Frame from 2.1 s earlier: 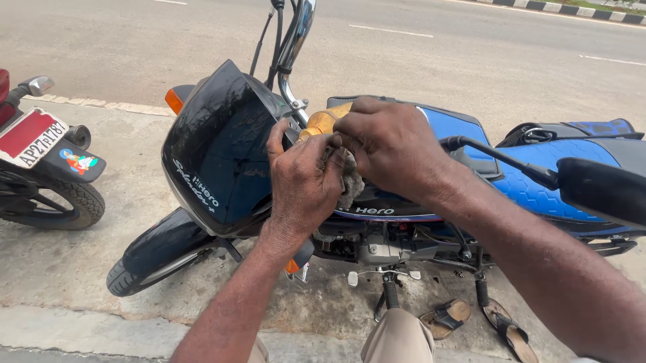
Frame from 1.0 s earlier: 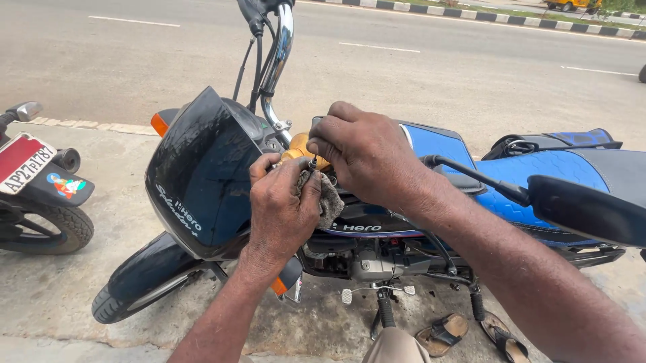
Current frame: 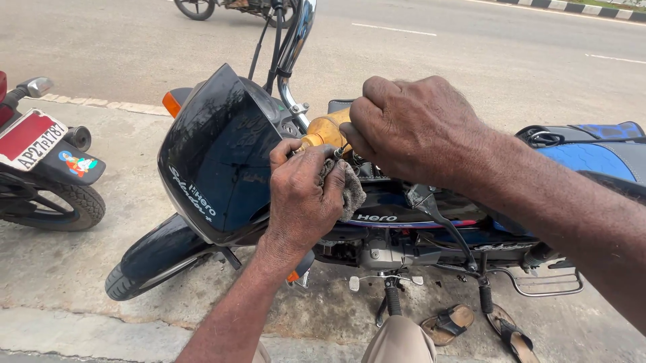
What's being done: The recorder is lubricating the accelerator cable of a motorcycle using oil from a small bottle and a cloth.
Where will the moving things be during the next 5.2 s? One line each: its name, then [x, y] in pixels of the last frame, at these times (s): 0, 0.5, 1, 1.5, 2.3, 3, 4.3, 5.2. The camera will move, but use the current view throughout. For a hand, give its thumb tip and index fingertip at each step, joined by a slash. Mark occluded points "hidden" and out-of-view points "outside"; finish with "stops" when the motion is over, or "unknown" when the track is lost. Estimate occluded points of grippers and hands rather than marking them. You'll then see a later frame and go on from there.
yellow oil bottle: [331, 128] [331, 128] [331, 128] [331, 128] [331, 128] [331, 128] [340, 138] [394, 110]
grey cloth rag: [350, 189] [350, 190] [352, 192] [354, 191] [356, 193] [365, 187] [355, 204] [349, 186]
control cable with metal end: [338, 153] [338, 153] [345, 157] [349, 155] [355, 165] [372, 164] [344, 172] [333, 148]
left hand: [340, 165]/[337, 157] [340, 164]/[336, 162] [345, 168]/[342, 157] [349, 168]/[344, 156] [351, 174]/[348, 160] [359, 172]/[358, 163] [349, 184]/[345, 165] [334, 166]/[327, 144]
right hand: [346, 133]/[373, 123] [345, 149]/[367, 147] [358, 150]/[372, 146] [353, 135]/[385, 135] [358, 152]/[391, 178] [387, 159]/[415, 170] [370, 167]/[334, 102] [423, 143]/[402, 69]

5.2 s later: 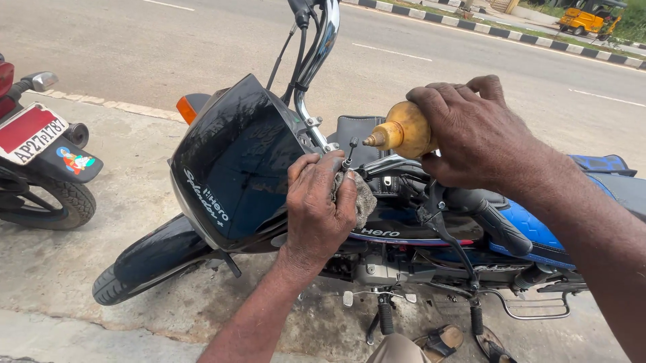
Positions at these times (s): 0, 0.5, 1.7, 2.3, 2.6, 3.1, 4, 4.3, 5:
yellow oil bottle: [406, 130] [414, 122] [413, 109] [416, 97] [417, 96] [414, 107] [387, 151] [397, 148] [391, 132]
grey cloth rag: [360, 198] [368, 191] [369, 189] [370, 187] [371, 187] [368, 183] [364, 203] [363, 204] [366, 197]
control cable with metal end: [347, 161] [353, 150] [350, 148] [351, 143] [352, 143] [350, 141] [348, 145] [352, 142] [358, 145]
left hand: [346, 178]/[342, 157] [353, 165]/[348, 155] [353, 162]/[348, 154] [353, 158]/[351, 156] [355, 157]/[351, 157] [351, 155]/[348, 149] [354, 155]/[347, 146] [355, 155]/[348, 143] [367, 164]/[355, 163]
right hand: [429, 163]/[415, 94] [445, 150]/[419, 89] [438, 130]/[414, 74] [439, 118]/[420, 68] [442, 116]/[423, 68] [441, 136]/[425, 75] [400, 182]/[384, 114] [417, 184]/[388, 106] [416, 133]/[368, 120]

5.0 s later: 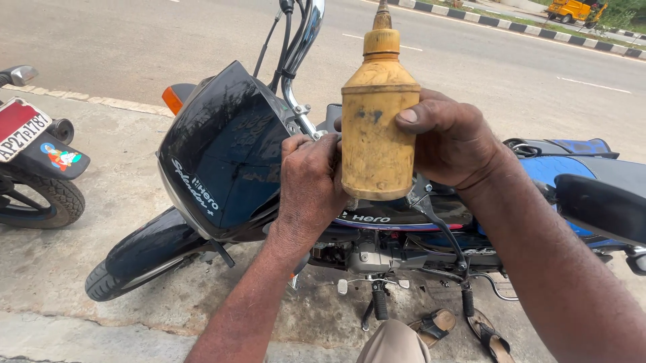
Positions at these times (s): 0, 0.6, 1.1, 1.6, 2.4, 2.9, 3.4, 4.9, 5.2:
yellow oil bottle: [380, 121] [430, 44] [493, 69] [426, 112] [422, 96] [425, 94] [425, 95] [429, 88] [428, 82]
grey cloth rag: [355, 190] [358, 184] [363, 174] [363, 176] stops
left hand: [356, 156]/[343, 155] [350, 152]/[346, 143] [349, 144]/[344, 133] [348, 143]/[341, 140] [348, 145]/[342, 143] stops
right hand: [405, 120]/[355, 109] outside [473, 114]/[486, 52] [447, 151]/[437, 83] [449, 136]/[440, 68] [452, 126]/[440, 63] [452, 127]/[440, 61] [463, 118]/[454, 66] [458, 115]/[440, 57]

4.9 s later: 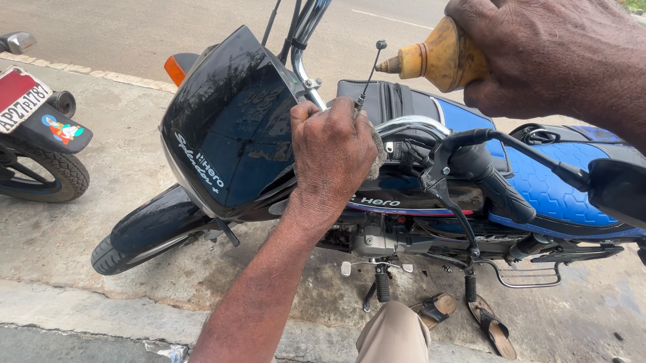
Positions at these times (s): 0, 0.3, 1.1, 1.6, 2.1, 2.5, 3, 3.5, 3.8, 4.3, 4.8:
yellow oil bottle: [449, 55] [448, 50] [436, 44] [434, 41] [441, 48] [478, 32] [365, 79] [366, 92] [387, 81] stops
left hand: [362, 117]/[355, 118] [361, 114]/[355, 118] [356, 113]/[353, 119] [361, 112]/[354, 115] [359, 112]/[354, 118] [356, 114]/[353, 113] [364, 126]/[357, 108] [369, 118]/[358, 98] [372, 115]/[362, 101] [372, 111]/[363, 108] [368, 114]/[361, 106]
right hand: [483, 90]/[478, 32] [478, 87]/[463, 21] [468, 76]/[441, 15] [468, 75]/[442, 17] [472, 87]/[454, 27] [465, 83]/[476, 15] [348, 113]/[369, 75] [369, 119]/[388, 51] [399, 51]/[393, 35] [380, 70]/[389, 70] [376, 75]/[385, 79]

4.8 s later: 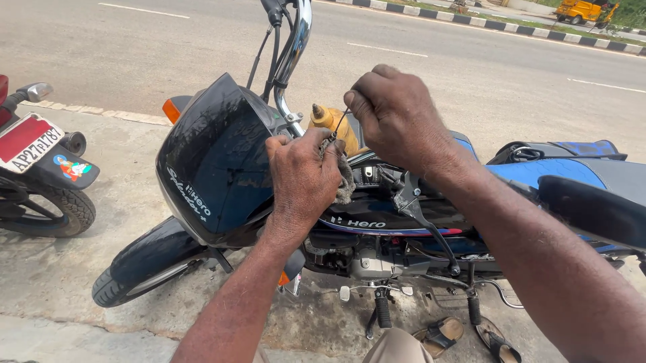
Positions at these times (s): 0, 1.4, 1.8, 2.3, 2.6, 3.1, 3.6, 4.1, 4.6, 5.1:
grey cloth rag: [343, 176] [349, 184] [354, 188] [340, 172] [334, 176] [356, 171] [347, 210] [339, 250] [346, 202] [354, 151]
control cable with metal end: [332, 137] [339, 148] [348, 147] [353, 157] [359, 156] [358, 156] [358, 157] [357, 157] [349, 165] [339, 175]
left hand: [338, 149]/[332, 143] [350, 154]/[340, 155] [357, 160]/[346, 151] [337, 147]/[335, 131] [306, 133]/[291, 109] [339, 164]/[313, 129] [378, 159]/[373, 119] [432, 233]/[427, 210] [458, 157]/[460, 141] [356, 238]/[312, 195]
right hand: [340, 117]/[351, 119] [344, 145]/[361, 144] [381, 134]/[377, 120] [367, 128]/[387, 148] [368, 133]/[386, 151] [362, 133]/[379, 147] [371, 136]/[378, 145] [362, 133]/[380, 143] [359, 135]/[349, 140] [350, 151]/[366, 150]

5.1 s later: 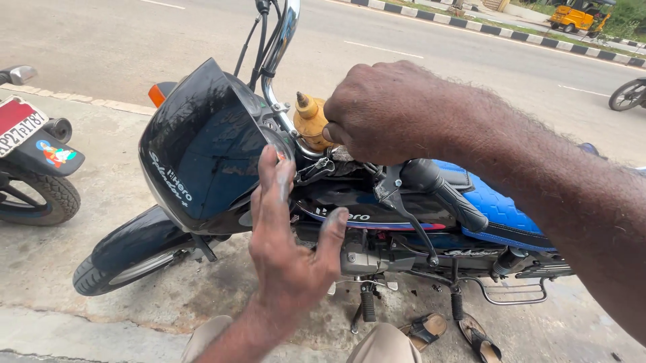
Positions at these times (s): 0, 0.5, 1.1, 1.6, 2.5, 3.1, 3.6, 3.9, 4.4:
yellow oil bottle: [314, 122] [314, 122] [314, 122] [314, 122] [326, 122] [382, 79] [387, 133] [375, 135] [368, 136]
control cable with metal end: [328, 153] [328, 154] [329, 164] [331, 161] [341, 166] [348, 165] [345, 161] stops
left hand: [341, 212]/[300, 168] [339, 144]/[340, 136] [353, 178]/[360, 179] [352, 171]/[351, 184] [338, 169]/[347, 177] [343, 169]/[359, 176] [340, 162]/[359, 165] [336, 160]/[352, 159] [339, 156]/[355, 153]
right hand: [338, 130]/[354, 131] [359, 143]/[360, 142] [349, 160]/[358, 156] [350, 161]/[357, 158] [345, 143]/[333, 93] [375, 119]/[386, 52] [414, 165]/[381, 99] [411, 158]/[361, 103] [412, 154]/[354, 104]

